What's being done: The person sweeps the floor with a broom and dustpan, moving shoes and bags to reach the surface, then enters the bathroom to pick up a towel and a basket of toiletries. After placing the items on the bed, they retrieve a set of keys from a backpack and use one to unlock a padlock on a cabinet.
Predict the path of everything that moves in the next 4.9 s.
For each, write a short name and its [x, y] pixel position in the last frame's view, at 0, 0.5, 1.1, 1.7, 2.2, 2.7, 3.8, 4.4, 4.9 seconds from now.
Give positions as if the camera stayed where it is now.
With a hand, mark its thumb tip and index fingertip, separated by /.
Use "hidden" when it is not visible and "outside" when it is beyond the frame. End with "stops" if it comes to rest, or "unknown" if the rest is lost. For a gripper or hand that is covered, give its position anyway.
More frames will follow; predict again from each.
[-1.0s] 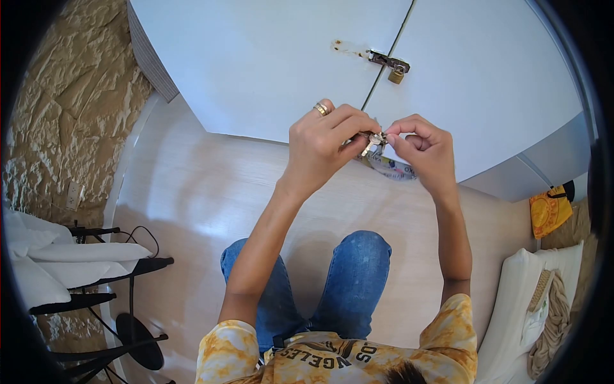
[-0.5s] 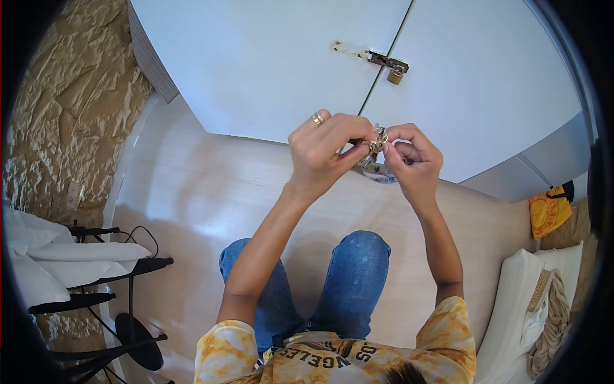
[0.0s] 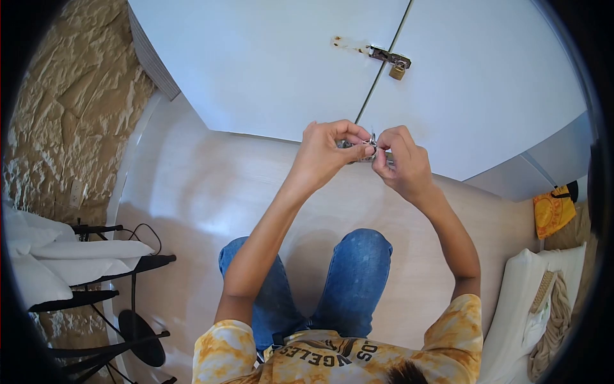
bunch of keys with lanyard: [371, 148] [374, 150] [375, 161] [383, 159] [389, 149] [392, 121] [402, 122] [404, 120] [378, 128]
left hand: [372, 151]/[366, 142] [371, 142]/[366, 136] [370, 145]/[370, 139] [386, 149]/[382, 140] [400, 121]/[397, 118] [406, 89]/[402, 91] [404, 68]/[405, 77] [405, 71]/[401, 80] [393, 85]/[386, 80]
right hand: [381, 147]/[386, 143] [384, 150]/[383, 143] [384, 154]/[387, 149] [397, 147]/[396, 146] [407, 127]/[396, 124] [405, 101]/[399, 99] [414, 93]/[411, 97] [411, 85]/[410, 91] [388, 97]/[381, 96]

